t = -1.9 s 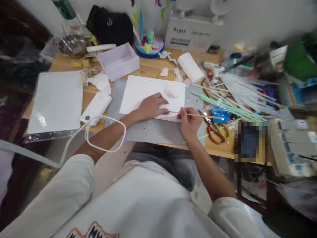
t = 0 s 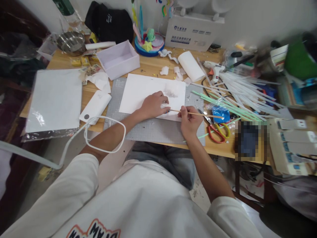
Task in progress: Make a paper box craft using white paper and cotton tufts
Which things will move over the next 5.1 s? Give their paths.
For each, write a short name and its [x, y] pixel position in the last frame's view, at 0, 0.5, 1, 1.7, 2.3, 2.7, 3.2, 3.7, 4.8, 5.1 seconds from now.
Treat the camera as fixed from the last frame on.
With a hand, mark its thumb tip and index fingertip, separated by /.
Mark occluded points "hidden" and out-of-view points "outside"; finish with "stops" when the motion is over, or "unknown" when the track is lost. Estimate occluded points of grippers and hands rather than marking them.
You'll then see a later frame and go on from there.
wooden-handled paintbrush: [194, 114] [195, 113] [194, 112] [192, 111] [193, 113] [193, 113] [193, 113] [192, 114] [186, 119] [184, 115]
small white paper scrap: [164, 70] [164, 70] [164, 70] [164, 70] [164, 70] [165, 71] [164, 68] [161, 118] [165, 114] [164, 113]
left hand: [169, 109]/[168, 104] [165, 112]/[167, 106] [167, 113]/[168, 106] [163, 114]/[168, 106] [164, 100]/[168, 98] [163, 75]/[166, 71] [162, 66]/[164, 67] [158, 116]/[159, 117] [163, 111]/[166, 110] [160, 111]/[165, 109]
right hand: [183, 107]/[180, 114] [186, 105]/[182, 114] [182, 105]/[179, 113] [180, 105]/[178, 111] [183, 106]/[179, 113] [183, 106]/[179, 114] [183, 106]/[179, 113] [181, 108]/[179, 115] [175, 112]/[173, 116] [173, 109]/[173, 115]

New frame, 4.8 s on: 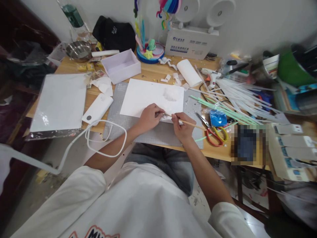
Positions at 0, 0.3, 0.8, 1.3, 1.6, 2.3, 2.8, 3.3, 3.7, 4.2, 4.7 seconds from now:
wooden-handled paintbrush: [184, 122] [182, 118] [176, 104] [183, 115] [182, 111] [186, 111] [185, 112] [184, 112] [191, 119] [183, 119] [171, 103]
small white paper scrap: [168, 77] [168, 77] [168, 77] [168, 77] [168, 77] [169, 77] [167, 71] [162, 115] [163, 115] [164, 115] hidden
left hand: [162, 114]/[165, 113] [159, 114]/[164, 112] [160, 116]/[163, 113] [164, 113]/[164, 113] [163, 111]/[163, 113] [165, 79]/[170, 78] [164, 70]/[166, 69] [162, 115]/[164, 115] [163, 112]/[164, 112] [163, 113]/[164, 113] [160, 117]/[163, 113]
right hand: [173, 114]/[172, 119] [172, 112]/[172, 118] [165, 105]/[169, 111] [176, 110]/[175, 118] [177, 106]/[176, 114] [177, 107]/[175, 114] [177, 107]/[175, 114] [177, 106]/[176, 114] [180, 112]/[176, 120] [172, 113]/[170, 118] [162, 106]/[165, 113]

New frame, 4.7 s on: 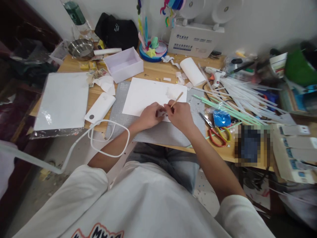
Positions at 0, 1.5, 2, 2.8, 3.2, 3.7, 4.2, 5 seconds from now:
wooden-handled paintbrush: [174, 103] [184, 109] [184, 110] [186, 110] [188, 119] [186, 117] [176, 105] [183, 111]
small white paper scrap: [178, 75] [179, 73] [179, 66] [166, 115] [167, 116] [166, 115] hidden hidden
left hand: [162, 117]/[165, 113] [176, 77]/[178, 76] [177, 65]/[179, 68] [163, 113]/[165, 114] [164, 114]/[164, 113] [161, 115]/[165, 112] [165, 114]/[166, 111] [168, 96]/[169, 96]
right hand: [165, 106]/[168, 112] [177, 104]/[175, 112] [178, 104]/[175, 113] [179, 104]/[177, 113] [175, 113]/[174, 120] [174, 110]/[173, 118] [170, 102]/[173, 112] [175, 107]/[174, 115]

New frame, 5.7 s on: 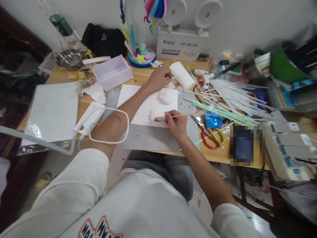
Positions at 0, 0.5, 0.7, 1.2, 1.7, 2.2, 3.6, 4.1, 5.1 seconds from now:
wooden-handled paintbrush: [176, 116] [177, 117] [180, 120] [179, 122] [179, 124] [177, 124] [176, 116] [177, 116] [178, 119]
small white paper scrap: [172, 79] [150, 126] [151, 126] [155, 126] [157, 122] [158, 121] hidden hidden hidden
folded white paper strip: [157, 85] [157, 85] [157, 85] [157, 85] [157, 85] [157, 85] [157, 85] [160, 83] [165, 110]
left hand: [169, 81]/[171, 80] [150, 128]/[150, 125] [151, 129]/[152, 129] [153, 127]/[155, 126] [155, 120]/[156, 119] [155, 120]/[156, 119] [156, 102]/[157, 103] [154, 82]/[160, 82] [161, 111]/[163, 107]
right hand: [165, 113]/[165, 119] [168, 113]/[167, 121] [165, 116]/[165, 123] [166, 116]/[165, 122] [170, 118]/[168, 124] [163, 119]/[164, 124] [166, 112]/[166, 119] [165, 112]/[165, 120] [167, 115]/[167, 105]

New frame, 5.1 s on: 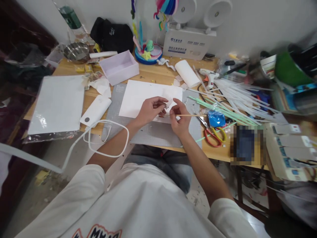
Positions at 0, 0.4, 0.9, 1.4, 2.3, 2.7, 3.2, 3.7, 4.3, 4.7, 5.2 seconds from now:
wooden-handled paintbrush: [183, 115] [183, 117] [183, 117] [182, 118] [184, 121] [184, 116] [188, 116] [182, 120] [171, 110] [171, 102] [176, 116]
folded white paper strip: [170, 106] [169, 108] [168, 110] [169, 110] [157, 110] [157, 121] [161, 118] [161, 118] hidden hidden hidden
left hand: [166, 107]/[168, 103] [166, 107]/[169, 104] [166, 108]/[171, 107] [170, 108]/[171, 110] [156, 107]/[158, 106] [154, 123]/[156, 122] [160, 117]/[160, 117] [160, 115]/[160, 116] [157, 111]/[159, 114] [161, 118]/[161, 113] [160, 114]/[162, 113]
right hand: [172, 111]/[172, 101] [172, 112]/[171, 106] [172, 112]/[171, 107] [172, 113]/[170, 109] [177, 110]/[172, 115] [169, 113]/[171, 122] [177, 110]/[173, 116] [168, 114]/[169, 122] [159, 108]/[166, 118] [158, 104]/[163, 115] [164, 112]/[166, 123]

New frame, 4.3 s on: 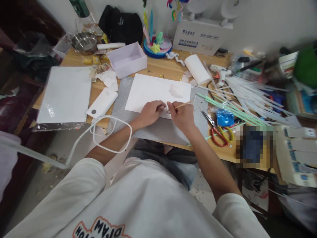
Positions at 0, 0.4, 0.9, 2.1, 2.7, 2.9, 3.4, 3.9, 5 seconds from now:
wooden-handled paintbrush: [179, 106] [180, 97] [183, 112] [188, 112] [189, 110] [190, 111] [191, 111] [187, 118] [178, 104]
small white paper scrap: [185, 79] [185, 79] [185, 79] [189, 78] [192, 71] [167, 109] [167, 113] [167, 114] hidden
left hand: [163, 107]/[165, 110] [167, 114]/[167, 109] [166, 109]/[168, 109] [188, 81]/[188, 79] [188, 73]/[188, 74] [168, 110]/[167, 110] [166, 111]/[167, 112] [166, 111]/[166, 111] [160, 111]/[166, 108]
right hand: [167, 103]/[172, 114] [166, 99]/[170, 110] [171, 108]/[172, 119] [178, 104]/[174, 114] [178, 104]/[174, 113] [178, 104]/[174, 113] [184, 104]/[177, 112] [176, 110]/[175, 119] [167, 101]/[171, 113]

